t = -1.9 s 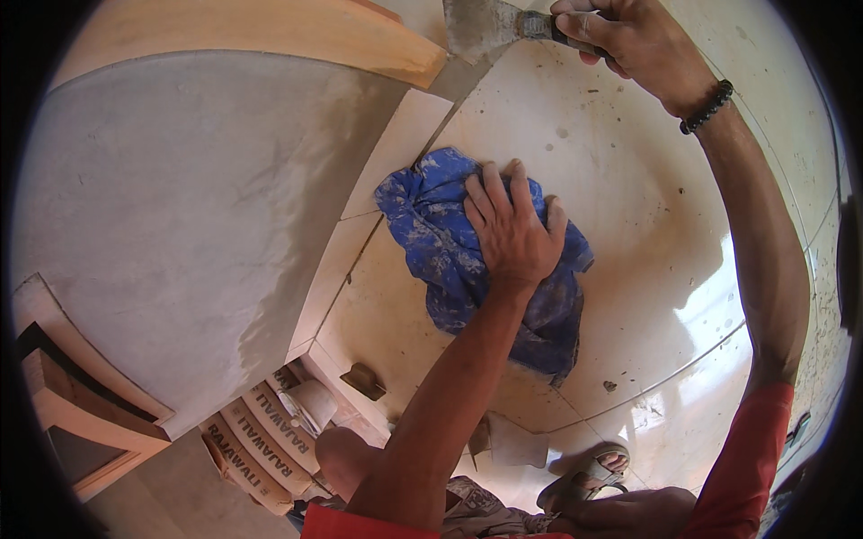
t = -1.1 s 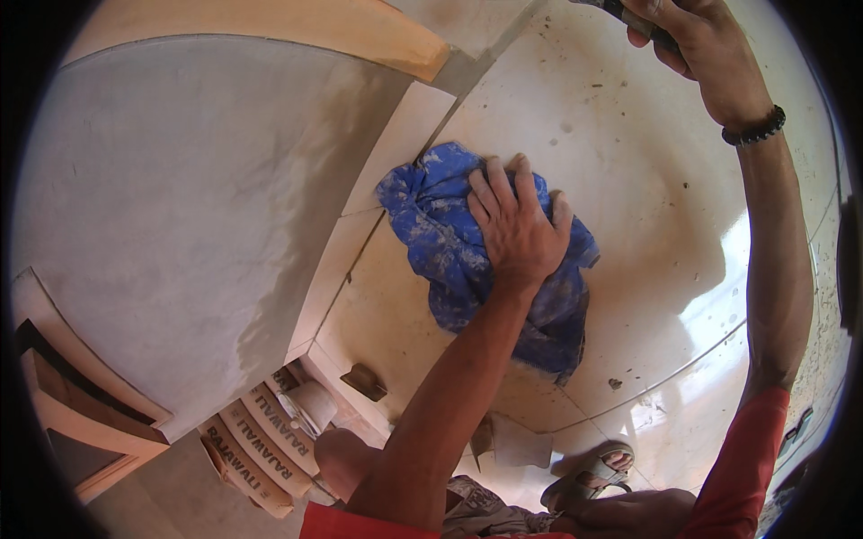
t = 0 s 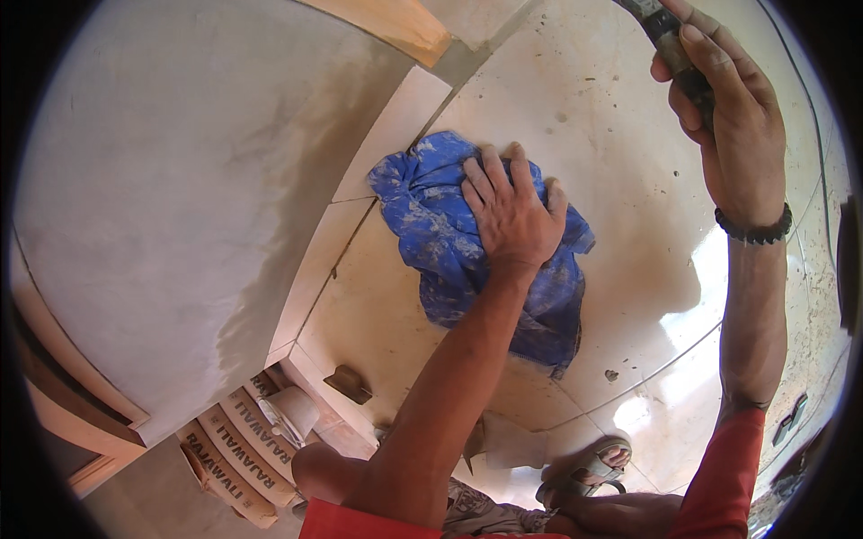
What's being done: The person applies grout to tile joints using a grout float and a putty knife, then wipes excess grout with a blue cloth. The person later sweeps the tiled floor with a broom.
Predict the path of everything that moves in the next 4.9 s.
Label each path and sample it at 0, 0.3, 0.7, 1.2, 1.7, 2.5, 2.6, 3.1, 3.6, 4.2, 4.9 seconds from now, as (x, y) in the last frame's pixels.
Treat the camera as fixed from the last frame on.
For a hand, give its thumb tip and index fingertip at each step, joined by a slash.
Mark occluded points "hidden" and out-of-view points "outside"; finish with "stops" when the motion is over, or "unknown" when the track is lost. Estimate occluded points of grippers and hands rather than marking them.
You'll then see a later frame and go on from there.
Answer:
putty knife with black handle: (650, 16) (609, 93) (556, 73) (570, 91) (674, 62) stops
stained blue cloth: (475, 253) (478, 252) (479, 253) (482, 251) (485, 246) (523, 224) (526, 215) (518, 226) (523, 216) (532, 227) (538, 237)
left hand: (552, 187)/(514, 149) (553, 185)/(516, 147) (554, 186)/(516, 148) (555, 185)/(516, 148) (550, 185)/(514, 149) (509, 121)/(483, 98) (516, 105)/(493, 82) (490, 131)/(459, 105) (499, 108)/(477, 96) (518, 118)/(493, 100) (554, 156)/(543, 121)
right hand: (683, 48)/(656, 26) (648, 122)/(632, 105) (587, 91)/(574, 77) (611, 112)/(595, 91) (698, 109)/(690, 84) (702, 108)/(694, 85) (703, 109)/(694, 85) (704, 112)/(694, 87) (705, 113)/(697, 87) (711, 110)/(703, 84) (703, 107)/(695, 82)

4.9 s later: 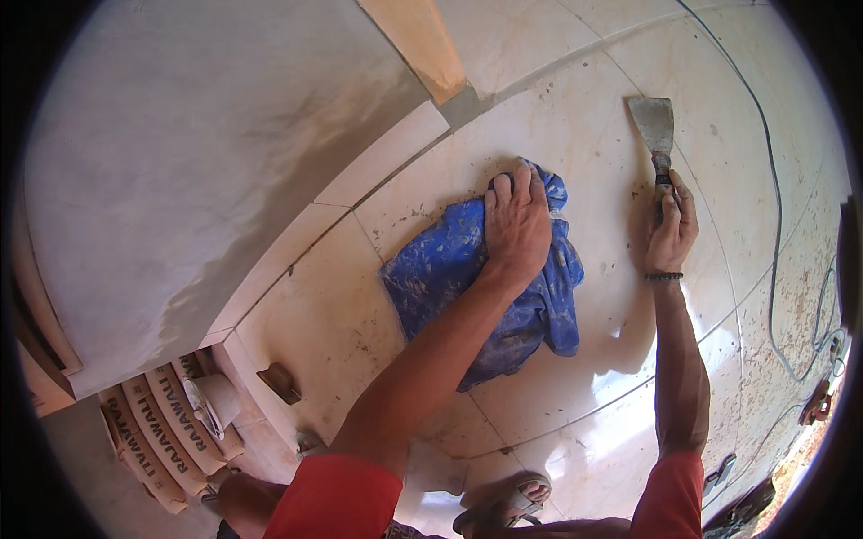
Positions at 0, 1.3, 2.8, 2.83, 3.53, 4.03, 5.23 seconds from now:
putty knife with black handle: (661, 155) (572, 211) (702, 362) (703, 365) (546, 413) (544, 422) (542, 440)
stained blue cloth: (492, 280) (467, 371) (530, 399) (543, 407) (534, 416) stops
left hand: (527, 212)/(526, 178) (526, 360)/(538, 335) (538, 490)/(551, 492) (517, 478)/(530, 476) (412, 429)/(403, 421) (402, 420)/(389, 415) (341, 391)/(331, 378)
right hand: (672, 196)/(670, 173) (615, 237)/(595, 220) (678, 405)/(683, 382) (678, 411)/(683, 387) (544, 440)/(551, 438) (540, 445)/(549, 441) (537, 456)/(542, 445)

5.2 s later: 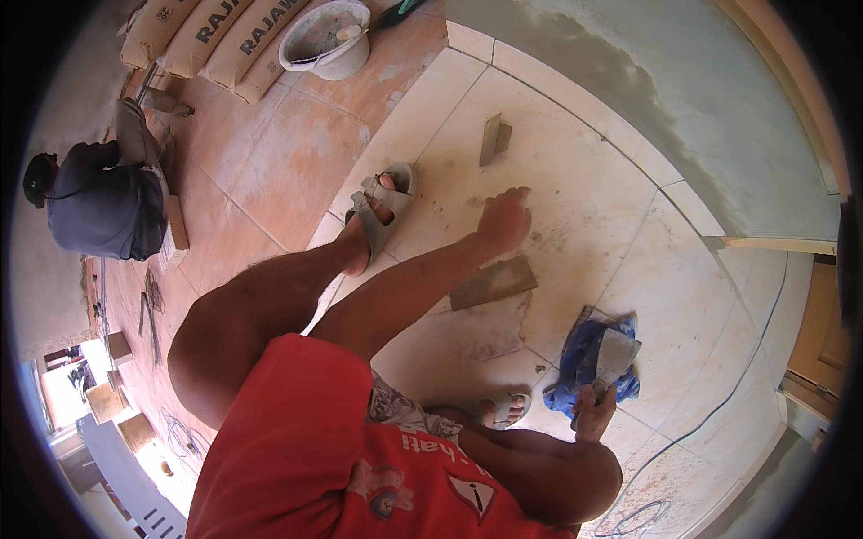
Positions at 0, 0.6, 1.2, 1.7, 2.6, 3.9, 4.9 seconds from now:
putty knife with black handle: (604, 379) (614, 214) (530, 91) (523, 88) (605, 154) (643, 192) (699, 246)
left hand: (525, 210)/(525, 193) (458, 163)/(442, 143) (476, 173)/(451, 150) (475, 173)/(452, 148) (470, 172)/(446, 148) (462, 169)/(442, 146) (464, 167)/(440, 144)
right hand: (588, 386)/(592, 383) (615, 236)/(616, 214) (534, 101)/(535, 87) (525, 98)/(527, 84) (620, 179)/(610, 157) (646, 212)/(648, 200) (711, 263)/(708, 254)

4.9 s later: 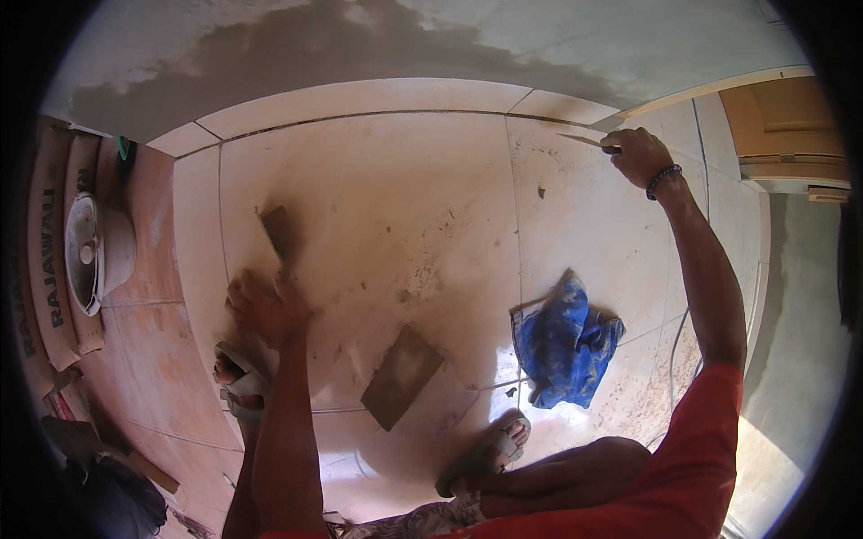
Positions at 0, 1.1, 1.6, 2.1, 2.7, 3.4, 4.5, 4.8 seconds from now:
putty knife with black handle: (596, 143) (647, 308) hidden hidden hidden hidden hidden hidden
left hand: (280, 274)/(241, 272) (362, 301)/(350, 280) (463, 319)/(436, 246) stops
right hand: (623, 155)/(612, 145) (654, 329)/(650, 313) (690, 134)/(688, 133) (679, 128)/(677, 130) (667, 132)/(667, 135) (669, 133)/(668, 137) (671, 132)/(667, 133) (667, 131)/(663, 131)

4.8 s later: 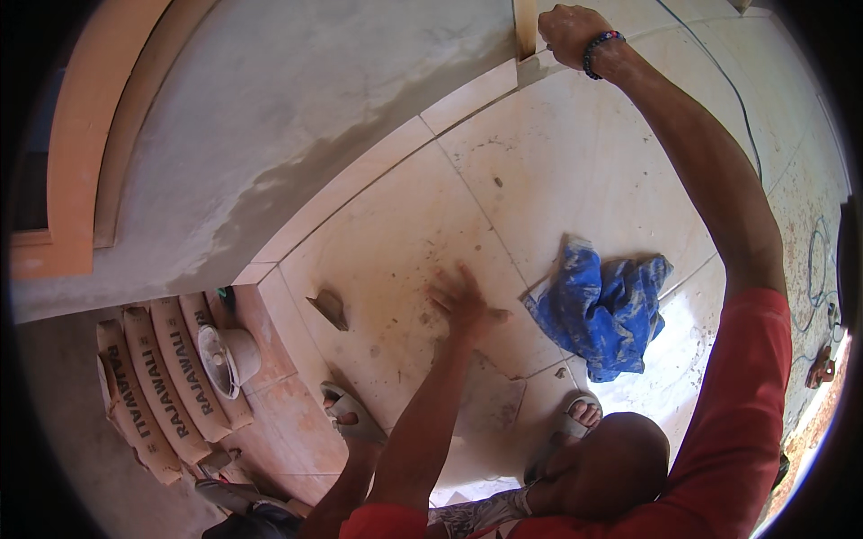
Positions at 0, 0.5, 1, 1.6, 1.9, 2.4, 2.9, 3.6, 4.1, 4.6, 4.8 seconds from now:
putty knife with black handle: hidden hidden hidden hidden (546, 37) (546, 29) (548, 27) (544, 33) (546, 36) (549, 40) (587, 71)
right hand: (561, 37)/(563, 39) (568, 22)/(572, 26) (566, 25)/(569, 28) (562, 36)/(561, 35) (566, 20)/(575, 23) (565, 6)/(576, 13) (571, 8)/(574, 8) (564, 14)/(567, 18) (562, 34)/(562, 36) (579, 31)/(582, 30) (615, 66)/(604, 53)

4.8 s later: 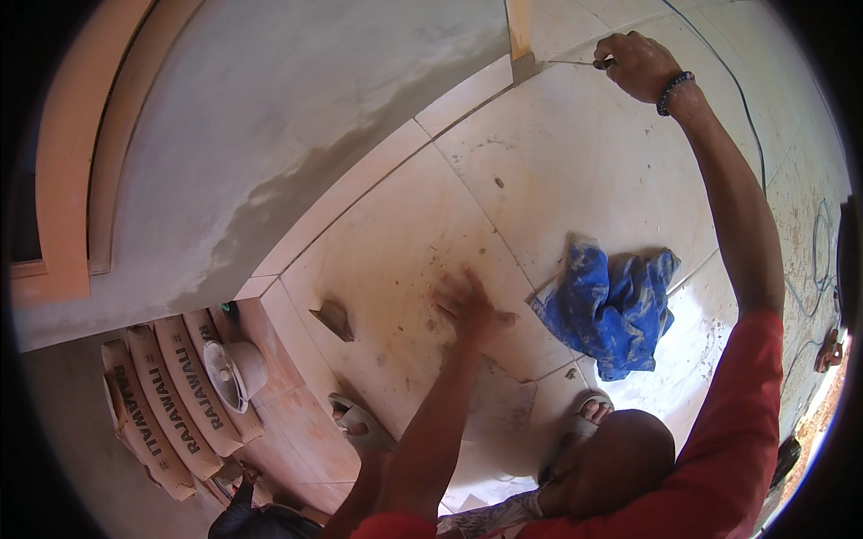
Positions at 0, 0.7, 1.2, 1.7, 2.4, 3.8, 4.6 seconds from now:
putty knife with black handle: (587, 63) (652, 209) (635, 314) (709, 285) hidden (208, 461) (343, 280)
stained blue cloth: (607, 306) (607, 306) (601, 309) (615, 299) (663, 223) (257, 463) (307, 426)
flat rectangular grout pad: hidden (466, 386) (455, 366) (456, 372) (275, 412) (317, 453) hidden
left hand: (517, 318)/(463, 268) (502, 317)/(460, 269) (467, 367)/(440, 353) (452, 381)/(444, 378) (273, 421)/(272, 414) (316, 438)/(316, 432) (298, 432)/(294, 430)
right hand: (615, 57)/(603, 44) (668, 230)/(668, 216) (634, 339)/(640, 318) (688, 311)/(689, 299) unknown

